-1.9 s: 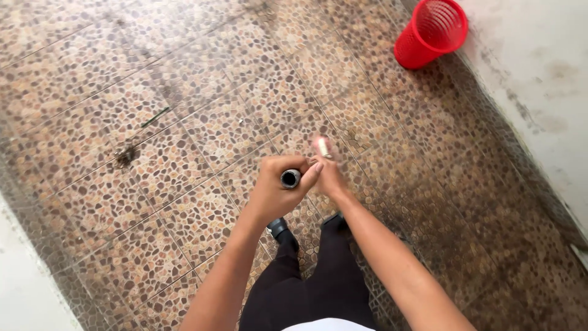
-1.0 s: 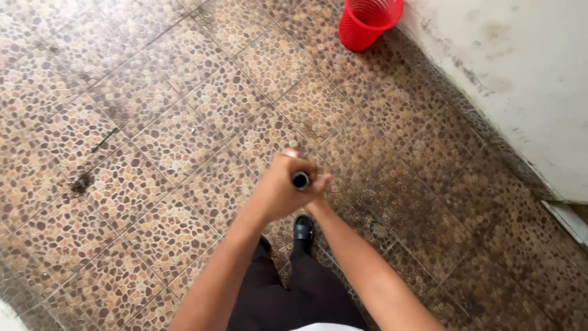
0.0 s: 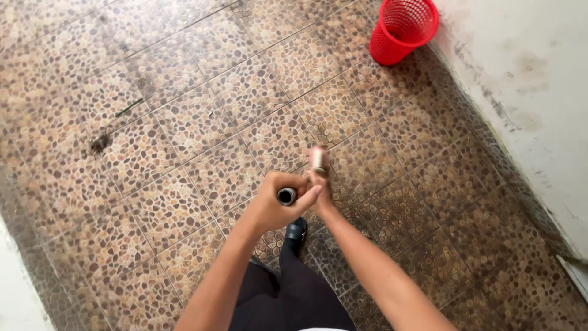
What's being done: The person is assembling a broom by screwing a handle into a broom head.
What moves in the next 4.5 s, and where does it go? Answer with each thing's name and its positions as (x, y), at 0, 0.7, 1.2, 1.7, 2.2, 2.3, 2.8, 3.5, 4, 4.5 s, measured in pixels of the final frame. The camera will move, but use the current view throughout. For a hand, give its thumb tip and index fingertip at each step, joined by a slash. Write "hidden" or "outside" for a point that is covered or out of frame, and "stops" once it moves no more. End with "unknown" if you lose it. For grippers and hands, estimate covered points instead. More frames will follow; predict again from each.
broom with long handle and pink head: (308, 180) (282, 171) (221, 202) (187, 220) (217, 270) (199, 279) (158, 330) outside outside outside
left hand: (316, 193)/(306, 208) (272, 181)/(270, 196) (218, 196)/(216, 215) (131, 249)/(129, 262) (161, 305)/(152, 321) outside outside outside outside outside
right hand: (305, 179)/(304, 180) (289, 174)/(288, 166) (227, 191)/(226, 191) (214, 211)/(214, 204) (245, 255)/(247, 245) (227, 266)/(229, 253) (192, 299)/(198, 278) outside/(234, 328) outside/(127, 323) outside

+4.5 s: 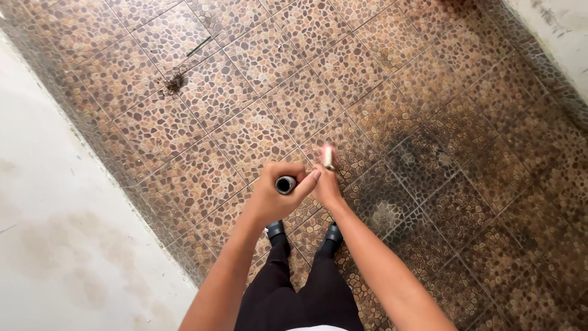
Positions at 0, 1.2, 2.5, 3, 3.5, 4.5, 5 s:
broom with long handle and pink head: (311, 173) (331, 155) (353, 107) (392, 96) (351, 88) (307, 96) (238, 76)
left hand: (315, 176)/(301, 190) (331, 153)/(320, 167) (424, 71)/(405, 91) (419, 76)/(410, 92) (406, 57)/(399, 67) (313, 58)/(311, 81) (244, 35)/(241, 62)
right hand: (307, 178)/(311, 172) (327, 162)/(329, 156) (332, 116)/(332, 119) (378, 110)/(380, 98) (332, 95)/(331, 94) (306, 115)/(304, 110) (231, 69)/(223, 75)

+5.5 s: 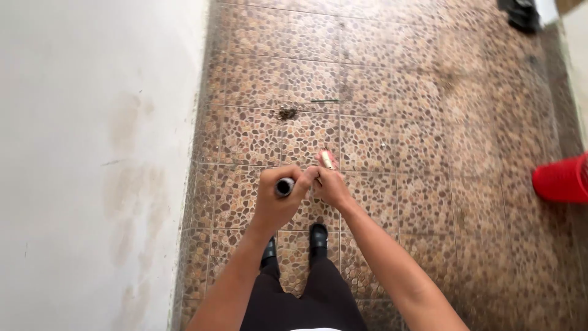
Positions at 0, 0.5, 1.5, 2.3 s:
broom with long handle and pink head: (311, 177) (316, 188) outside outside
left hand: (311, 173)/(306, 189) (322, 198)/(319, 220) outside outside
right hand: (311, 179)/(311, 178) (312, 185)/(307, 177) (250, 322)/(239, 316) (259, 314)/(256, 307)

